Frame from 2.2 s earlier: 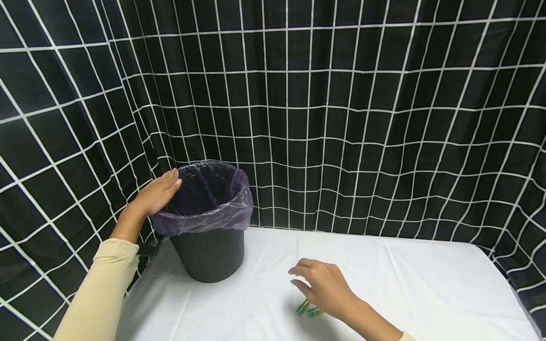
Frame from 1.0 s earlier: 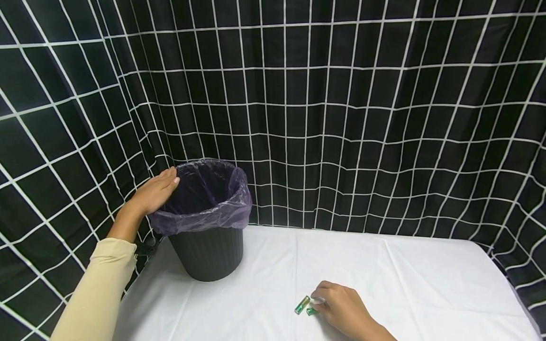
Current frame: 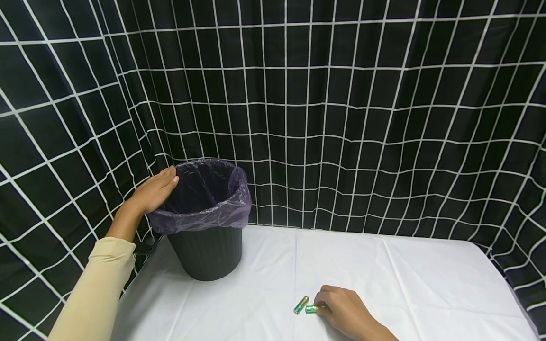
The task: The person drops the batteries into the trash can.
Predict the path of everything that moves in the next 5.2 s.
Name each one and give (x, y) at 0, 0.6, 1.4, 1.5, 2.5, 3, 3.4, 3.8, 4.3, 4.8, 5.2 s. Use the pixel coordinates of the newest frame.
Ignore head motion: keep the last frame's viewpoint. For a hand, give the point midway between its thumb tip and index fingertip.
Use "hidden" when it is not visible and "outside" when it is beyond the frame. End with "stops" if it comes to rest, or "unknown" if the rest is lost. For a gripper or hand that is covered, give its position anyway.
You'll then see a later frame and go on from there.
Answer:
green and gold battery: (315, 309) (313, 290) (293, 264) (292, 262) (267, 232) (248, 215) (230, 205) (214, 201) (204, 196) (205, 196) hidden
right hand: (323, 297) (324, 281) (306, 257) (304, 255) (281, 228) (265, 211) (250, 201) (234, 199) (225, 195) (225, 193) (236, 193)

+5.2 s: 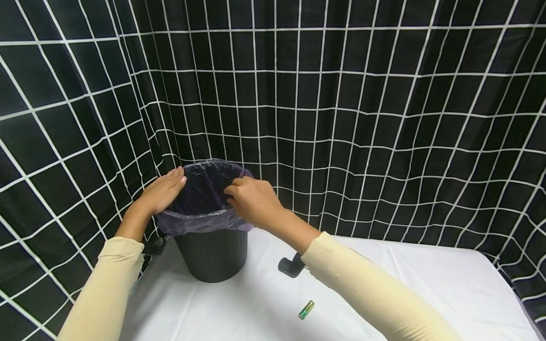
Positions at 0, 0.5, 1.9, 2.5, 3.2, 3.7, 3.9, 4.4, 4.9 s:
right hand: (244, 195) (260, 208) (317, 273) (322, 287) (318, 297) (321, 303) (321, 304) (318, 299) (314, 292)

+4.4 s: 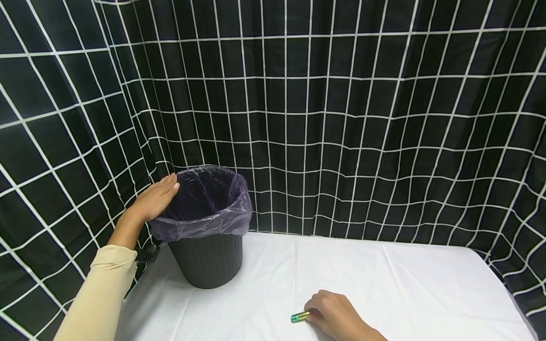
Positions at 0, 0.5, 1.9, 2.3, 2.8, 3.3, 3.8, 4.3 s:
green and gold battery: (300, 316) (295, 307) (260, 255) (251, 238) (239, 222) (227, 207) (219, 199) hidden
right hand: (313, 301) (308, 294) (279, 247) (272, 232) (262, 215) (250, 202) (242, 195) (249, 197)

